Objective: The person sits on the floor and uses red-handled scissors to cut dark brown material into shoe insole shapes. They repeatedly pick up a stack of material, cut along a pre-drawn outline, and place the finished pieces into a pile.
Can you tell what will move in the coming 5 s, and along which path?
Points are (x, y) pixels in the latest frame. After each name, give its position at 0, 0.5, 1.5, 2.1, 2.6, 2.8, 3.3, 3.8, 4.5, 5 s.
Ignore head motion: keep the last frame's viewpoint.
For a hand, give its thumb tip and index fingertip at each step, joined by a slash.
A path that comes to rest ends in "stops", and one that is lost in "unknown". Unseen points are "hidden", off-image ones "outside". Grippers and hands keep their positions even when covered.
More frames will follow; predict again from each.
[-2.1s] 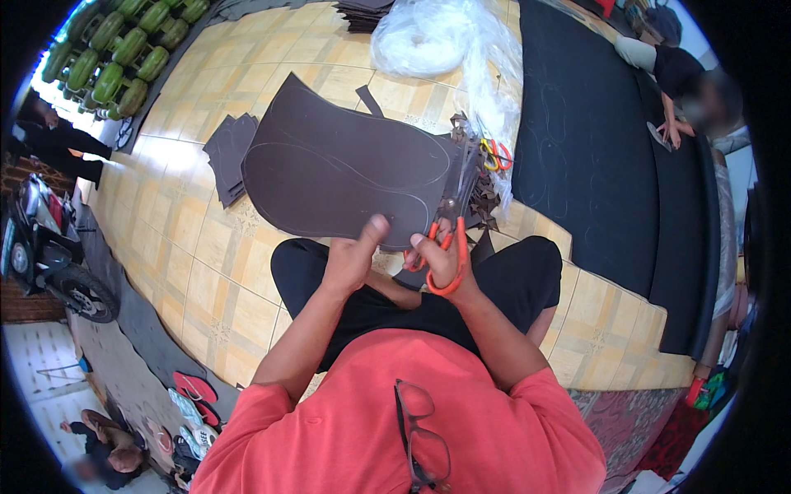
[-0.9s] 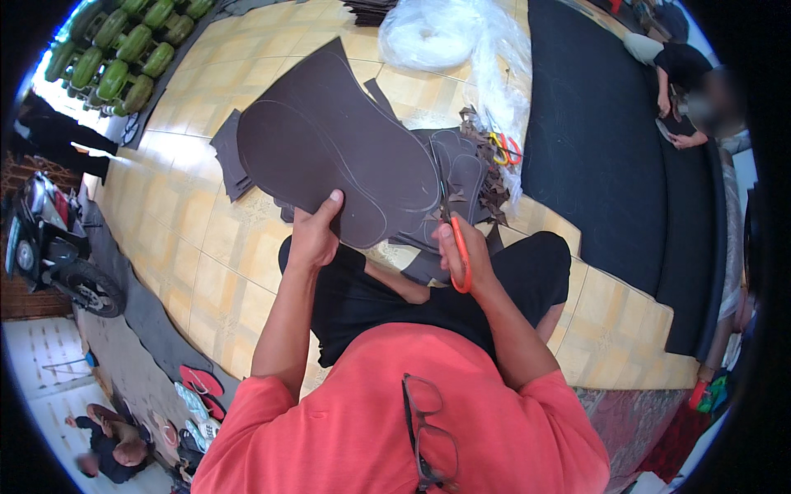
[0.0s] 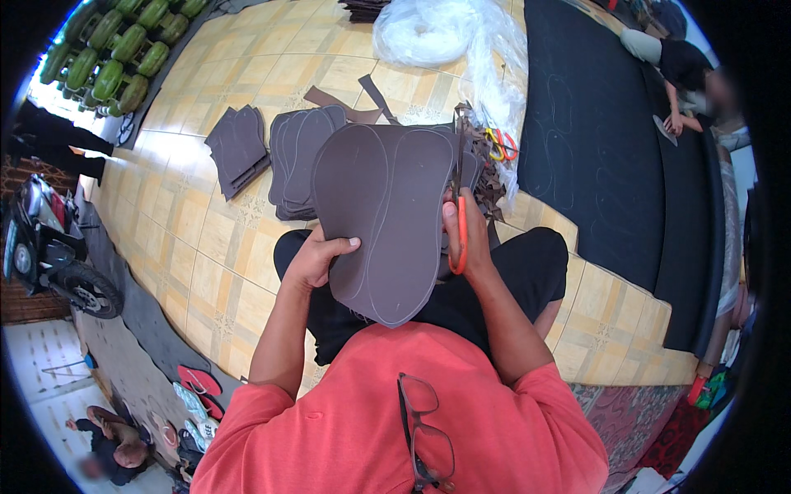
red-handled scissors: (459, 198) (457, 199) (482, 211) (489, 201) (493, 203) (493, 202) (464, 207) (454, 208) (452, 213) (460, 197)
brown sheet with insole outlines: (384, 216) (373, 215) (319, 147) stops
brown sheet with insole outlines: hidden hidden (432, 183) (433, 184) (424, 152) (388, 116) (341, 147) (340, 148) (343, 163) (382, 220)
left hand: (357, 245)/(359, 215) (349, 242)/(356, 217) (313, 171)/(300, 164) (407, 229)/(388, 207) (381, 174)/(379, 165) (368, 183)/(364, 172) (369, 192)/(358, 170) (366, 195)/(354, 171) (352, 200)/(347, 180) (353, 250)/(357, 218)
right hand: (444, 205)/(448, 205) (455, 204)/(447, 221) (473, 212)/(470, 232) (481, 201)/(475, 222) (483, 200)/(477, 219) (482, 201)/(478, 220) (452, 215)/(452, 217) (442, 218)/(451, 224) (451, 219)/(443, 237) (447, 205)/(455, 208)

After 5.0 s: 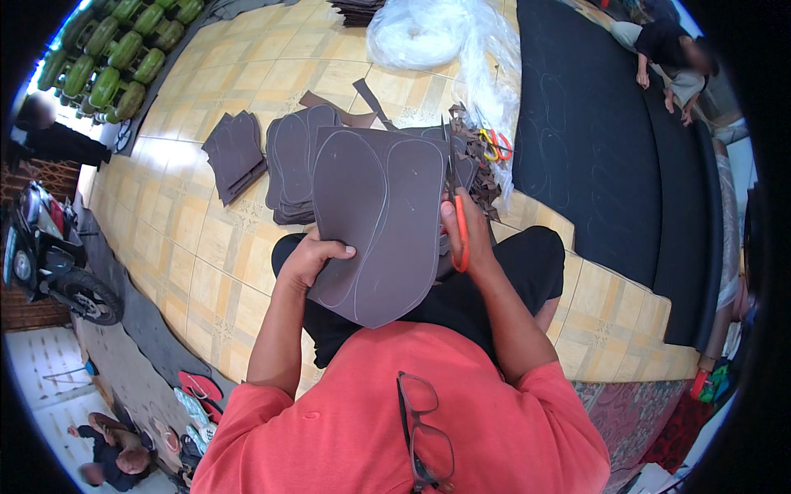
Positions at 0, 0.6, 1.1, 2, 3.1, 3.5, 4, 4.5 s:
red-handled scissors: (454, 198) (462, 217) (462, 220) (445, 207) (434, 216) (448, 206) (450, 203) (442, 210)
brown sheet with insole outlines: (377, 222) (362, 228) (358, 233) (331, 154) (317, 163) (357, 203) (375, 229) (363, 234)
left hand: (349, 253)/(353, 221) (327, 256)/(338, 223) (319, 259)/(334, 226) (363, 193)/(355, 174) (332, 202)/(326, 182) (342, 239)/(345, 216) (350, 264)/(359, 238) (329, 263)/(339, 237)
right hand: (441, 206)/(449, 209) (457, 228)/(463, 234) (464, 227)/(463, 246) (428, 223)/(425, 224) (430, 224)/(434, 238) (440, 216)/(437, 221) (437, 211)/(446, 211) (434, 220)/(441, 225)

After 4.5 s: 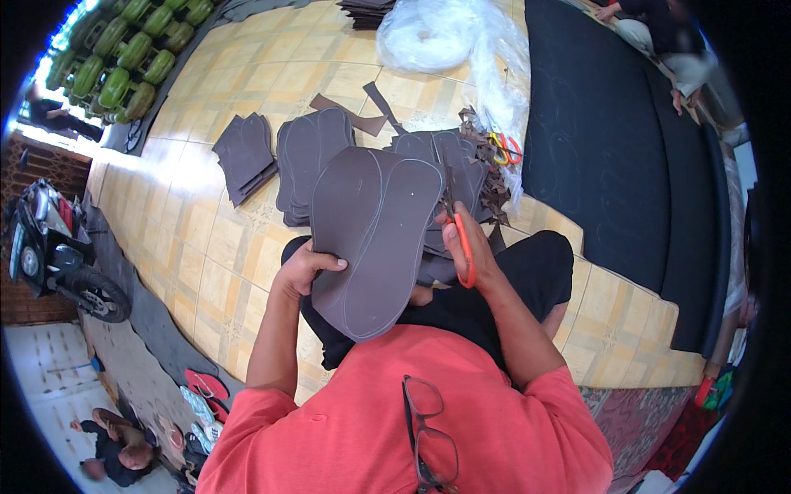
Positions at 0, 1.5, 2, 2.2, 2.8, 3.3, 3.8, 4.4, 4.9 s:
red-handled scissors: (452, 214) (494, 213) (497, 213) (493, 214) (458, 210) (454, 211) (459, 213) (461, 204) (473, 217)
brown sheet with insole outlines: (373, 237) (300, 154) stops
brown sheet with insole outlines: hidden (433, 187) (412, 128) (358, 131) (331, 152) (326, 153) (342, 161) (381, 226) (371, 238)
left hand: (339, 266)/(350, 239) (416, 226)/(396, 205) (375, 172)/(371, 160) (368, 196)/(364, 176) (344, 190)/(338, 181) (339, 192)/(335, 185) (346, 199)/(339, 184) (350, 245)/(352, 213) (335, 251)/(345, 216)
right hand: (444, 224)/(451, 229) (489, 211)/(483, 234) (486, 212)/(484, 235) (483, 214)/(483, 236) (450, 218)/(448, 216) (444, 220)/(455, 230) (452, 220)/(453, 232) (450, 213)/(460, 216) (461, 226)/(478, 235)

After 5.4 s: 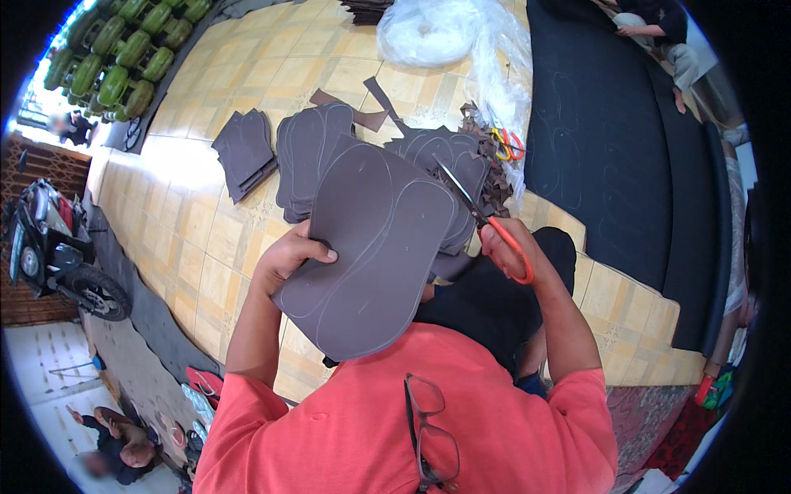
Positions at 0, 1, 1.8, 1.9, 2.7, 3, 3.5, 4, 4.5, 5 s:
red-handled scissors: (482, 220) (461, 208) (451, 217) (450, 218) (461, 202) (465, 194) (464, 203) (489, 209) (495, 215) (502, 210)
brown sheet with insole outlines: (368, 247) (334, 157) (325, 160) (323, 158) (370, 201) (384, 221) (378, 221) (356, 213) (320, 155) (320, 155)
left hand: (332, 260)/(349, 223) (355, 203)/(346, 179) (345, 204)/(337, 182) (344, 205)/(336, 182) (354, 241)/(358, 212) (361, 255)/(367, 226) (344, 252)/(354, 226) (328, 233)/(337, 210) (330, 176)/(320, 169) (411, 229)/(388, 202)
right hand: (482, 231)/(488, 249) (447, 217)/(453, 216) (447, 225)/(445, 229) (447, 226)/(446, 232) (453, 206)/(449, 208) (451, 204)/(458, 204) (456, 212)/(469, 225) (481, 211)/(481, 235) (487, 220)/(487, 240) (492, 211)/(489, 232)

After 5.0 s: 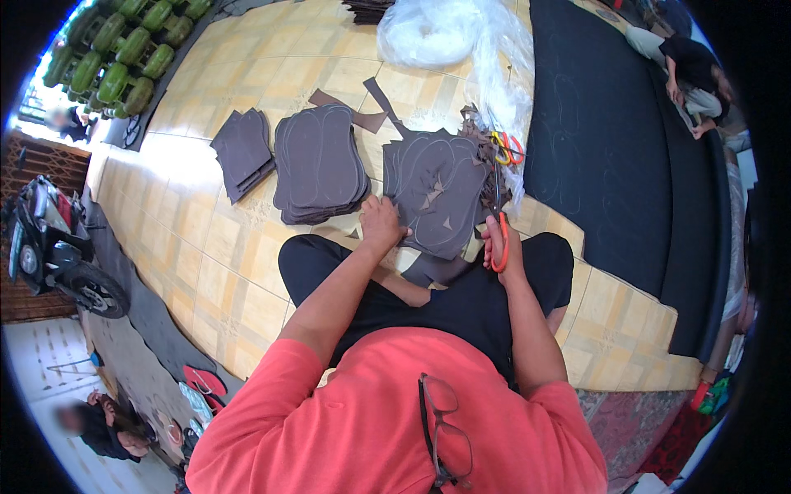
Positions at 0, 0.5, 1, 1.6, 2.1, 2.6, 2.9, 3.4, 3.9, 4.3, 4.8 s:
red-handled scissors: (499, 214) (501, 211) (491, 216) (445, 199) (447, 209) (452, 204) (456, 195) (457, 189) (479, 190) (470, 193) (435, 195)
brown sheet with insole outlines: (436, 191) (426, 167) (336, 149) (314, 160) (293, 161) (295, 163) (328, 200) (353, 227) (303, 252) (304, 250) (138, 211)
left hand: (408, 231)/(384, 204) (387, 177)/(386, 168) (366, 189)/(367, 175) (357, 201)/(355, 190) (337, 194)/(329, 177) (330, 198)/(324, 175) (324, 227)/(325, 193) (331, 248)/(339, 214) (310, 254)/(319, 220) (323, 239)/(338, 212) (230, 194)/(229, 186)
right hand: (489, 215)/(486, 236) (491, 213)/(486, 234) (482, 218)/(481, 237) (437, 207)/(437, 204) (441, 220)/(446, 235) (445, 215)/(441, 230) (445, 207)/(447, 212) (445, 204)/(458, 202) (482, 196)/(472, 219) (442, 207)/(433, 192) (414, 211)/(413, 219)

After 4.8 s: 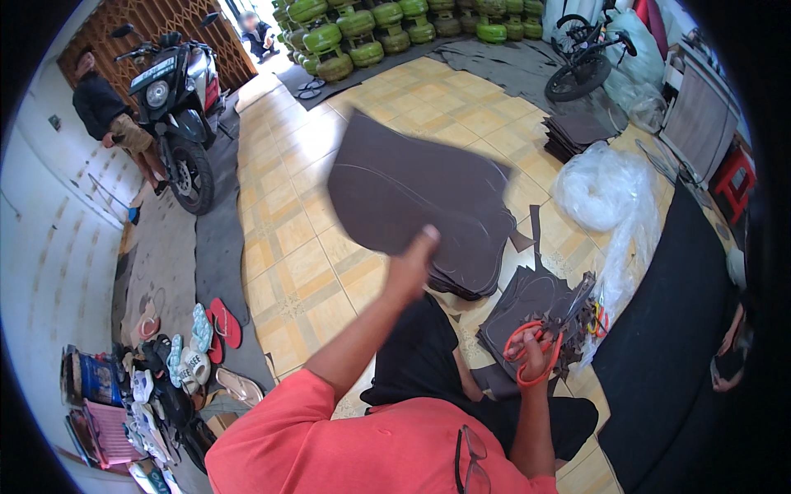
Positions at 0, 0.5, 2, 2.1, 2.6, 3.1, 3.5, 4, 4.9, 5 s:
red-handled scissors: (551, 329) (536, 335) (540, 336) (543, 336) (551, 336) (557, 335) (552, 340) (561, 364) (567, 368) (567, 367)
brown sheet with insole outlines: (418, 198) (405, 186) (475, 242) (484, 251) (492, 303) (487, 326) (475, 326) (473, 295) (475, 245) (475, 245)
left hand: (429, 230)/(422, 220) (428, 224)/(421, 212) (469, 281)/(469, 265) (472, 288)/(473, 271) (469, 319)/(476, 302) (463, 333)/(474, 313) (448, 324)/(459, 309) (450, 292)/(456, 277) (496, 333)/(494, 313) (503, 321)/(503, 308)
right hand: (532, 331)/(525, 336) (522, 340)/(521, 344) (532, 344)/(532, 358) (534, 341)/(533, 354) (544, 339)/(538, 341) (546, 338)/(548, 343) (546, 348)/(547, 359) (558, 365)/(543, 381) (565, 367)/(547, 378) (566, 367)/(547, 378)

